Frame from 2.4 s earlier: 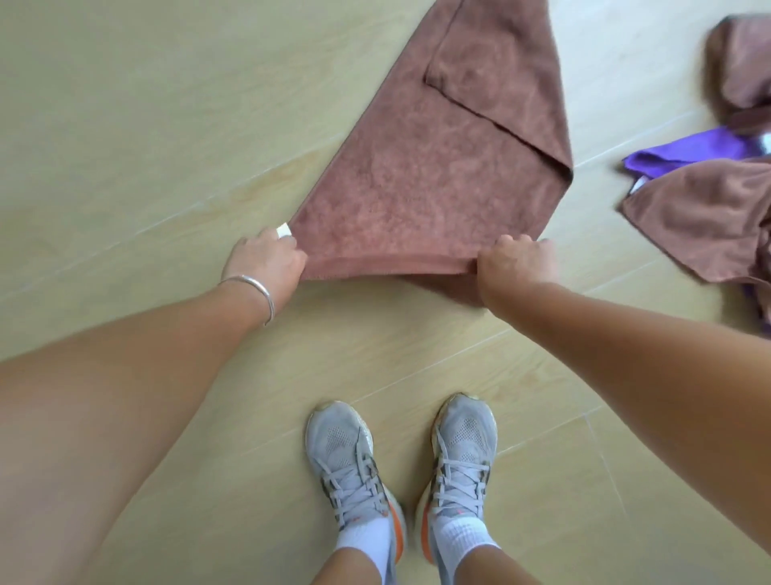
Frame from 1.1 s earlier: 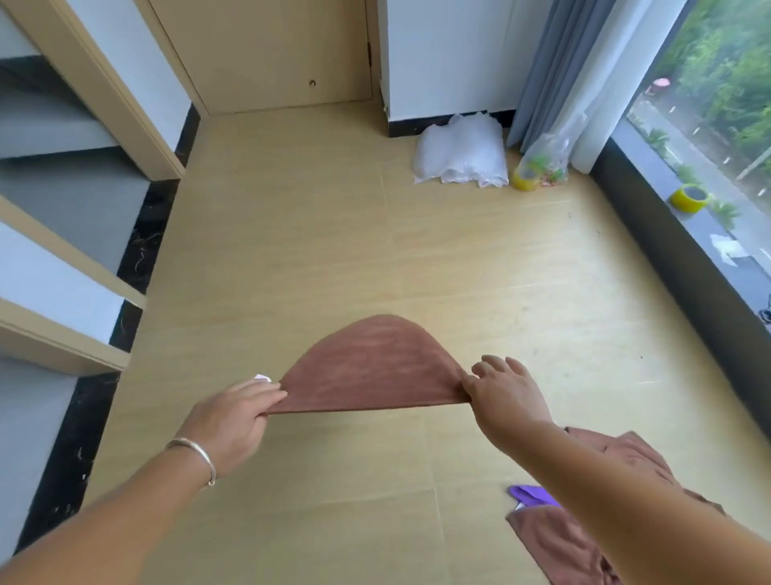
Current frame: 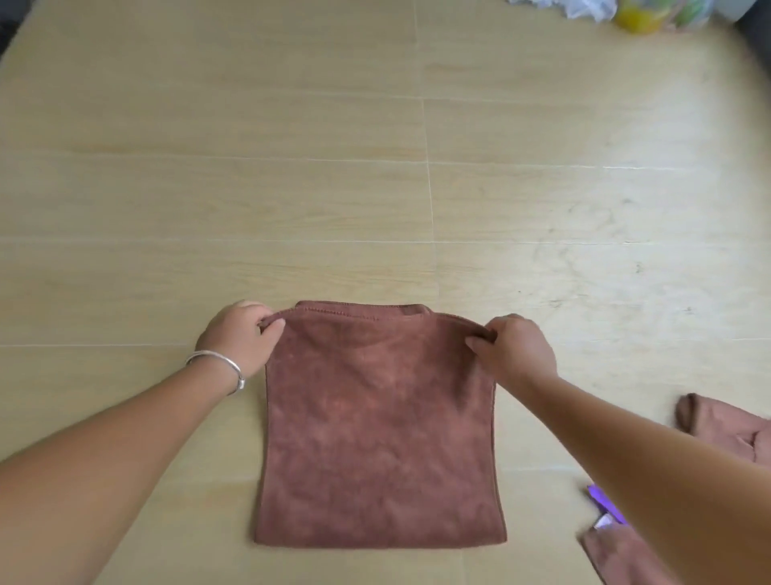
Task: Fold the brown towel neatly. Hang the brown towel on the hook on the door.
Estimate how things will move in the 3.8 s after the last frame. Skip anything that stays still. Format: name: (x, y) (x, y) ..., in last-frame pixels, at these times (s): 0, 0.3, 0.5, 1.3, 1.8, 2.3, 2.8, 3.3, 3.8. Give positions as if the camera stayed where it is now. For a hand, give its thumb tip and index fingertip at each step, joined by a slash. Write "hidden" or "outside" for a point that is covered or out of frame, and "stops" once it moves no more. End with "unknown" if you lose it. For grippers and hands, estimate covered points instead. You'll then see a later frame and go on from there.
brown towel: (379, 428) (380, 427) (377, 418) (374, 384) hidden hidden hidden hidden hidden
left hand: (275, 320)/(275, 324) (324, 401)/(331, 355) (318, 537)/(331, 467) (266, 477)/(292, 428) unknown
right hand: (470, 339)/(481, 347) (443, 384)/(434, 343) (439, 516)/(429, 453) (474, 452)/(457, 415) unknown

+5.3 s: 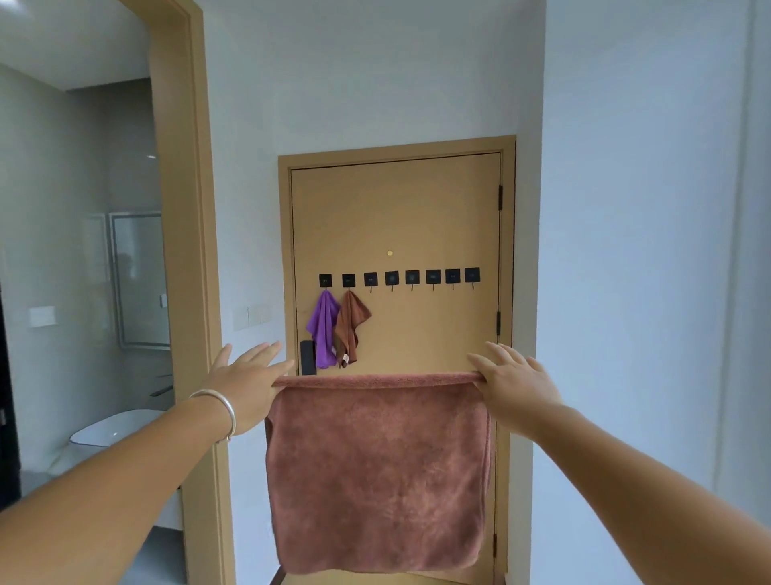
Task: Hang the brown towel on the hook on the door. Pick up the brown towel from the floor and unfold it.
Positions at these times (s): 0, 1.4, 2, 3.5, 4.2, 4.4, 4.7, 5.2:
brown towel: (379, 473) (360, 349) (362, 322) (368, 322) (372, 300) (372, 300) hidden hidden
left hand: (280, 374)/(295, 354) (324, 312)/(326, 303) (333, 295)/(343, 292) (357, 309)/(361, 311) (421, 291)/(422, 275) (437, 292)/(439, 275) (455, 299)/(460, 281) (458, 325)/(470, 298)
right hand: (473, 372)/(467, 351) (400, 305)/(399, 298) (398, 290)/(393, 287) (380, 313)/(380, 311) (441, 295)/(445, 279) (456, 295)/(463, 279) (468, 306)/(478, 287) (449, 337)/(459, 312)

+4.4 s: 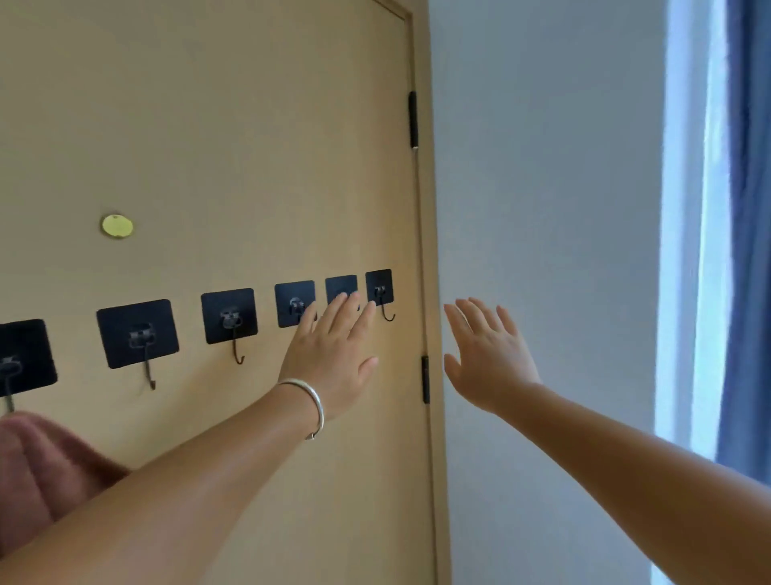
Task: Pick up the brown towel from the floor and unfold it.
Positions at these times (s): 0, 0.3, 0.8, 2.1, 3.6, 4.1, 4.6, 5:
left hand: (374, 351)/(366, 296) (501, 367)/(495, 307) outside unknown
right hand: (444, 348)/(449, 298) (602, 385)/(613, 319) unknown

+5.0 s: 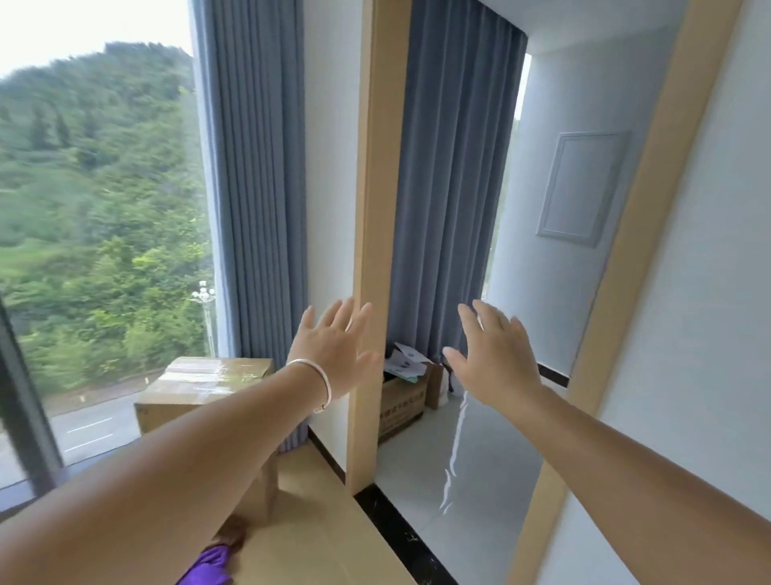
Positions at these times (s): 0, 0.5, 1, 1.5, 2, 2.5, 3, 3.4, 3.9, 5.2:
brown towel: hidden (110, 575) (110, 575) (110, 575) (110, 575) (110, 575) (110, 575) outside outside outside
left hand: (378, 346)/(369, 298) (184, 323)/(168, 289) (95, 317)/(77, 291) (47, 372)/(22, 353) (80, 513)/(53, 508) outside outside outside outside outside
right hand: (447, 344)/(465, 303) (247, 320)/(256, 287) (154, 311)/(161, 286) (102, 356)/(100, 337) (121, 481)/(114, 466) outside/(146, 579) outside outside outside outside

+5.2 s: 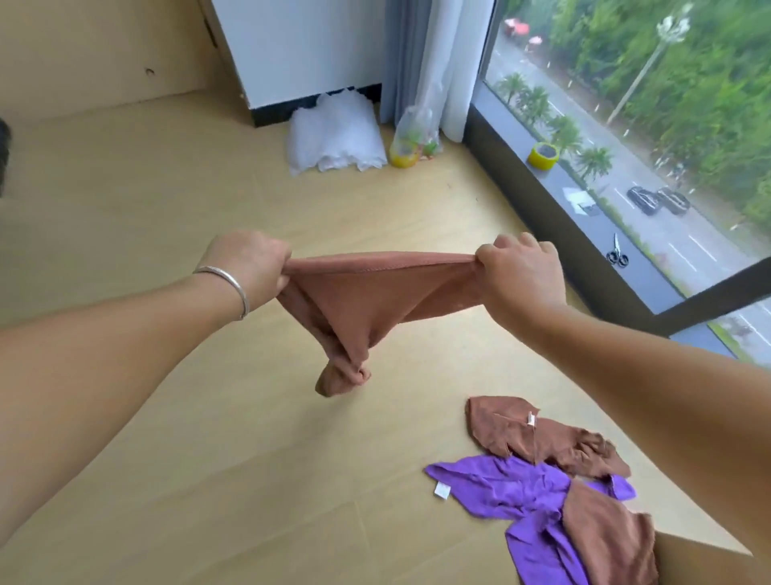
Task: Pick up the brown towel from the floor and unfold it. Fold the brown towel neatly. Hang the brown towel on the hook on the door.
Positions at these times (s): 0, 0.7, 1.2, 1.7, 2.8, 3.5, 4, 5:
brown towel: (361, 304) (261, 500) outside (315, 584) (330, 503) (325, 481) (327, 480) outside
left hand: (283, 268)/(275, 268) (168, 582)/(172, 572) outside outside (324, 547)/(314, 511) (299, 558)/(297, 527) (297, 549)/(296, 528) (150, 565)/(170, 510)
right hand: (491, 269)/(484, 270) (379, 494)/(387, 494) outside (379, 550)/(396, 550) (374, 528)/(363, 492) (383, 525)/(383, 515) (393, 523)/(399, 512) (394, 497)/(393, 503)

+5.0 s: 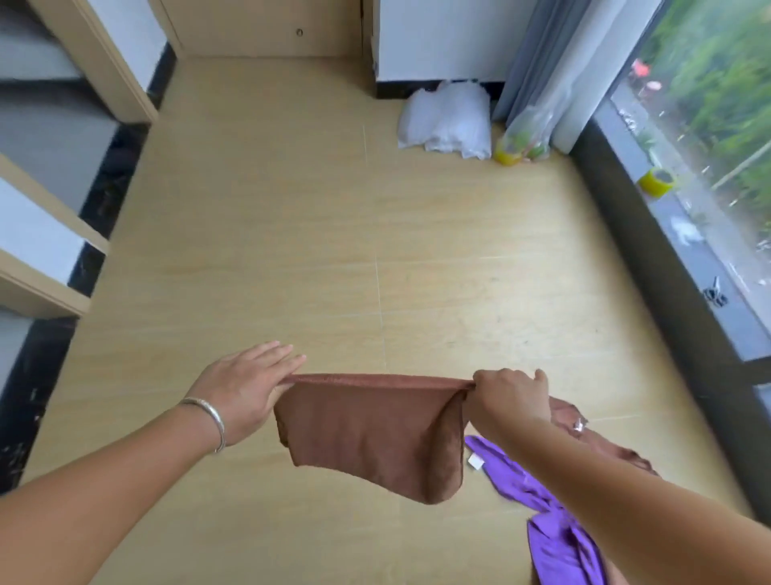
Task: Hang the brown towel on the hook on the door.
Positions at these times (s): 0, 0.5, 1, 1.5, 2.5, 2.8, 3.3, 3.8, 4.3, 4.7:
brown towel: (376, 428) hidden hidden hidden hidden outside outside outside outside outside

